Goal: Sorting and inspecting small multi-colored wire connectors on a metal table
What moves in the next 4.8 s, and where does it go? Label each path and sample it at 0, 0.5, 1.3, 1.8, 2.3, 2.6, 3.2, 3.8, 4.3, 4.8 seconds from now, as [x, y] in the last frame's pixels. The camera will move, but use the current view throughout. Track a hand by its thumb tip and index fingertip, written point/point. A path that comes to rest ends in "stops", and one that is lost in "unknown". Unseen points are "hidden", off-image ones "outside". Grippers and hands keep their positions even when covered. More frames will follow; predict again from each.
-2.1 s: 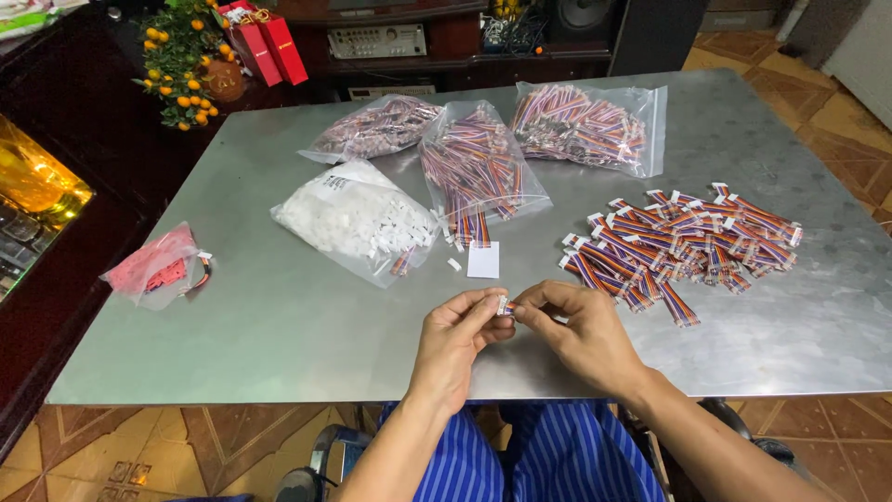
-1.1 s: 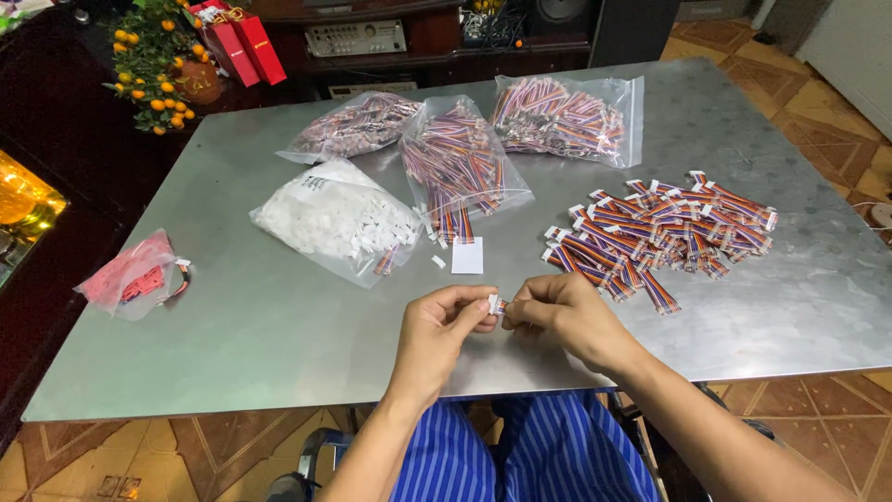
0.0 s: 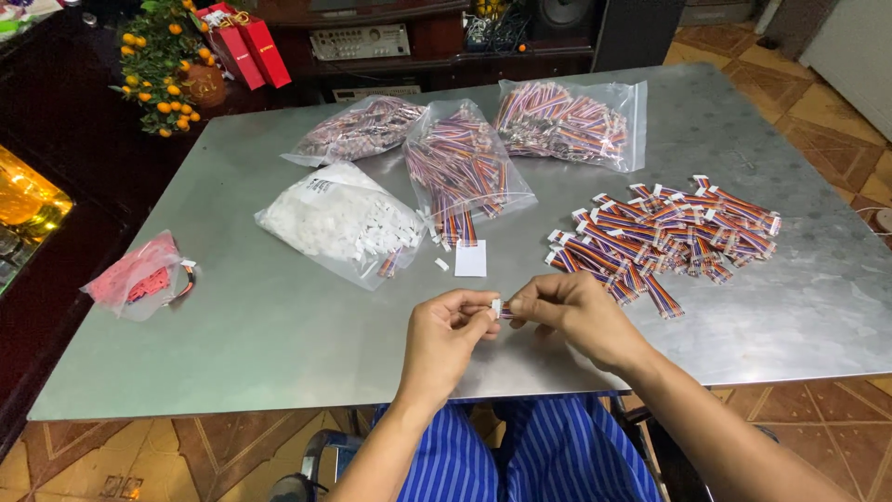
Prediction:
multicolored ribbon cable: [510, 311] [509, 308] [503, 307] [493, 311] [491, 308] [494, 306] [497, 304] [577, 252] hidden hidden
small white connector housing: [496, 308] [494, 304] [492, 301] [486, 304] [482, 301] [484, 301] [489, 299] [563, 255] hidden hidden
multicolored ribbon cable: [468, 227] [468, 227] [468, 227] [468, 227] [468, 227] [468, 227] [468, 227] [473, 223] [491, 265] [511, 304]
left hand: [493, 315]/[498, 297] [491, 312]/[495, 298] [489, 304]/[492, 292] [483, 294]/[493, 302] [478, 291]/[480, 315] [478, 292]/[478, 319] [484, 292]/[486, 315] [480, 237]/[461, 231] [494, 296]/[485, 277] [512, 339]/[494, 304]
right hand: [509, 305]/[509, 315] [503, 319]/[512, 326] [502, 312]/[505, 323] [493, 308]/[492, 317] [489, 307]/[494, 319] [487, 311]/[494, 326] [495, 305]/[500, 324] [572, 258]/[573, 254] [517, 272]/[513, 272] [504, 312]/[504, 314]

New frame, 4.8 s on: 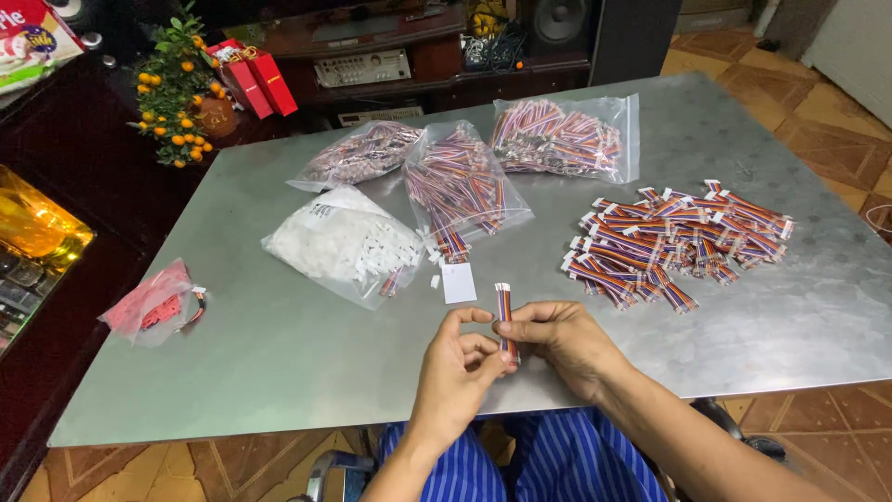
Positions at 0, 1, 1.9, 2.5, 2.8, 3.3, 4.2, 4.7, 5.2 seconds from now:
multicolored ribbon cable: [506, 321] [506, 354] [511, 305] [503, 316] [493, 323] [494, 324] [506, 331] stops
small white connector housing: [435, 280] [435, 280] [454, 301] [467, 316] [472, 314] [478, 319] [491, 327] stops
left hand: [509, 356]/[491, 321] [493, 324]/[496, 332] [440, 280]/[433, 281] [467, 319]/[471, 312] [468, 315]/[471, 306] [474, 317]/[483, 307] [487, 333]/[491, 313] stops
right hand: [502, 329]/[502, 331] [490, 340]/[508, 360] [509, 307]/[511, 315] [504, 317]/[502, 326] [498, 326]/[494, 332] [500, 325]/[497, 336] [501, 330]/[506, 343] [503, 329]/[503, 334] [496, 328]/[495, 336]

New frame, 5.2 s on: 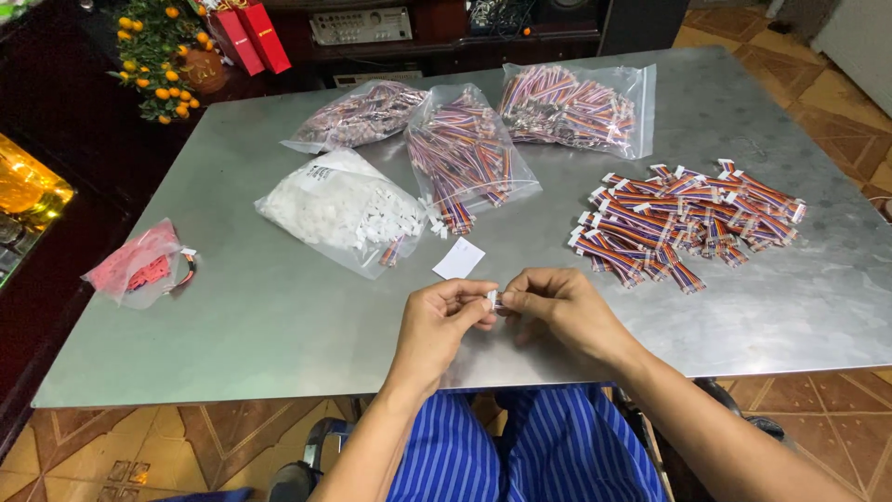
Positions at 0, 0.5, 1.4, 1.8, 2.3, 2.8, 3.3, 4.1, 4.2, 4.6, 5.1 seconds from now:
multicolored ribbon cable: [505, 301] [506, 299] [496, 303] [499, 300] [501, 294] [583, 244] hidden hidden hidden hidden hidden
small white connector housing: [492, 298] [489, 297] [490, 298] [489, 295] [493, 285] [571, 240] hidden hidden hidden hidden hidden
multicolored ribbon cable: [390, 254] [390, 254] [390, 254] [390, 254] [390, 254] [390, 254] [390, 254] [390, 253] [391, 246] [451, 260] [451, 273]
white paper slip: [459, 259] [459, 259] [459, 259] [459, 259] [459, 259] [447, 264] [319, 273] [314, 287] stops
left hand: [490, 303]/[495, 286] [487, 302]/[493, 284] [490, 291]/[499, 301] [482, 286]/[490, 307] [487, 286]/[494, 302] [437, 289]/[453, 275] [356, 298]/[351, 285] [359, 250]/[345, 232] [347, 239]/[335, 230] [382, 255]/[373, 253] [458, 312]/[459, 304]
right hand: [499, 301]/[498, 308] [497, 311]/[506, 318] [494, 296]/[493, 310] [492, 309]/[495, 315] [499, 296]/[499, 307] [566, 256]/[573, 233] [467, 266]/[473, 233] [390, 291]/[394, 282] [387, 296]/[386, 274] [451, 322]/[444, 305] [519, 298]/[513, 287]

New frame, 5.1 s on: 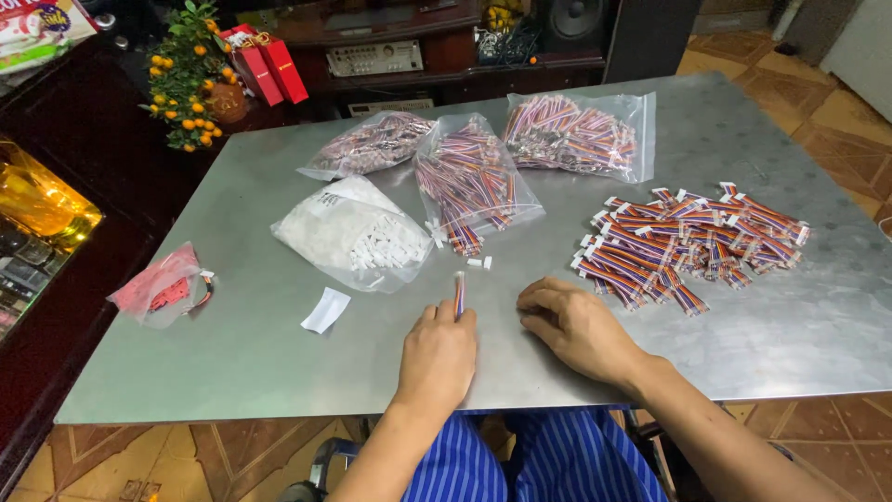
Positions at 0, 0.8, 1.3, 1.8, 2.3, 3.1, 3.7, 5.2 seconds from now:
multicolored ribbon cable: [459, 297] [505, 301] [523, 320] [529, 355] [538, 359] [549, 289] [539, 298] [514, 329]
small white connector housing: [488, 262] [488, 262] [488, 262] [488, 262] [488, 262] [488, 262] hidden [500, 325]
left hand: [466, 335]/[467, 327] [501, 329]/[478, 326] [521, 350]/[497, 335] [525, 323]/[524, 325] [530, 325]/[528, 331] [506, 274]/[479, 260] [484, 301]/[483, 297] [495, 321]/[503, 310]
right hand: [525, 323]/[520, 312] [502, 333]/[494, 324] [514, 322]/[523, 333] [514, 340]/[522, 355] [518, 342]/[534, 356] [548, 291]/[547, 299] [537, 302]/[536, 308] [519, 326]/[522, 342]

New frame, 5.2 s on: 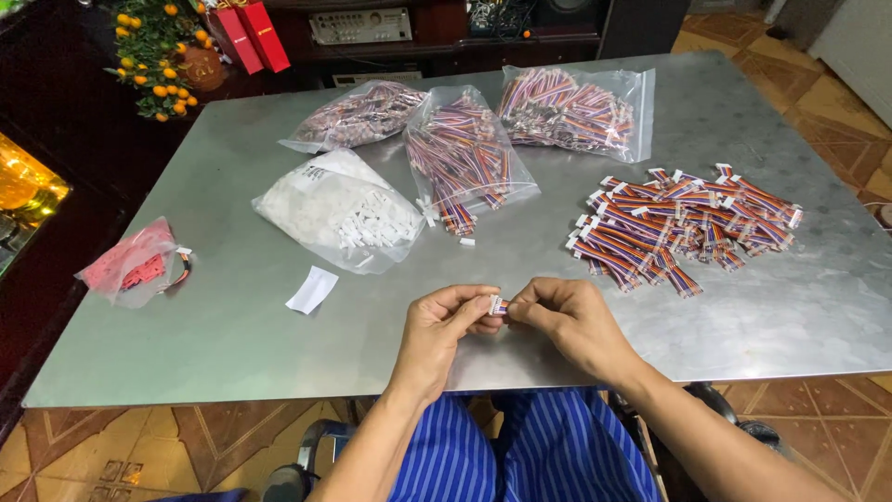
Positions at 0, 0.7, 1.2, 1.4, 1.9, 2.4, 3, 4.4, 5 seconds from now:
multicolored ribbon cable: [507, 308] [513, 308] [506, 295] [509, 296] [516, 296] [507, 295] [502, 306] [543, 259] [591, 250]
small white connector housing: [493, 304] [501, 303] [493, 292] [497, 290] [498, 291] [494, 289] [497, 299] [532, 252] [570, 239]
left hand: [488, 300]/[496, 289] [493, 309]/[500, 289] [488, 297]/[496, 278] [491, 295]/[497, 276] [494, 296]/[500, 278] [488, 284]/[499, 282] [494, 291]/[502, 301] [497, 262]/[494, 263] [445, 238]/[450, 237]
right hand: [513, 306]/[514, 321] [511, 310]/[517, 317] [509, 293]/[505, 300] [509, 292]/[507, 299] [510, 309]/[517, 313] [503, 302]/[506, 308] [504, 299]/[501, 309] [540, 261]/[535, 265] [580, 262]/[586, 238]

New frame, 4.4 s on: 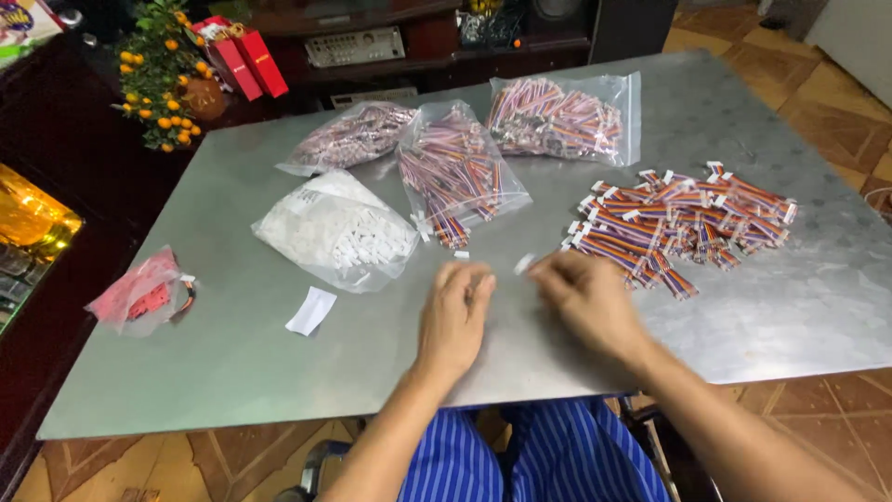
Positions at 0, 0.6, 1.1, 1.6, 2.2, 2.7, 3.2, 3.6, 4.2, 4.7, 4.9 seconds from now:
multicolored ribbon cable: [537, 269] [586, 258] hidden hidden hidden hidden hidden hidden hidden hidden hidden
small white connector housing: [524, 264] [563, 247] hidden hidden hidden hidden hidden hidden hidden hidden hidden
multicolored ribbon cable: hidden [439, 235] [481, 285] [510, 311] [505, 342] [510, 344] [498, 313] [521, 284] [509, 299] [498, 304] [495, 308]
small white connector housing: [461, 254] [461, 254] [461, 254] [461, 254] [461, 254] [461, 254] [461, 254] [463, 272] [475, 311] [459, 308] [459, 308]
left hand: [490, 276]/[488, 276] [441, 253]/[446, 252] [487, 316]/[460, 313] [512, 343]/[482, 329] [500, 314]/[500, 316] [497, 312]/[499, 316] [490, 298]/[489, 302] [466, 279]/[466, 264] [484, 312]/[490, 296] [475, 299]/[478, 296] [474, 298]/[482, 288]
right hand: [534, 272]/[530, 276] [576, 270]/[580, 246] [498, 310]/[487, 305] [502, 314]/[508, 323] [492, 330]/[503, 349] [490, 325]/[513, 351] [497, 312]/[497, 323] [522, 288]/[520, 293] [507, 302]/[505, 307] [499, 311]/[500, 317] [496, 314]/[497, 321]

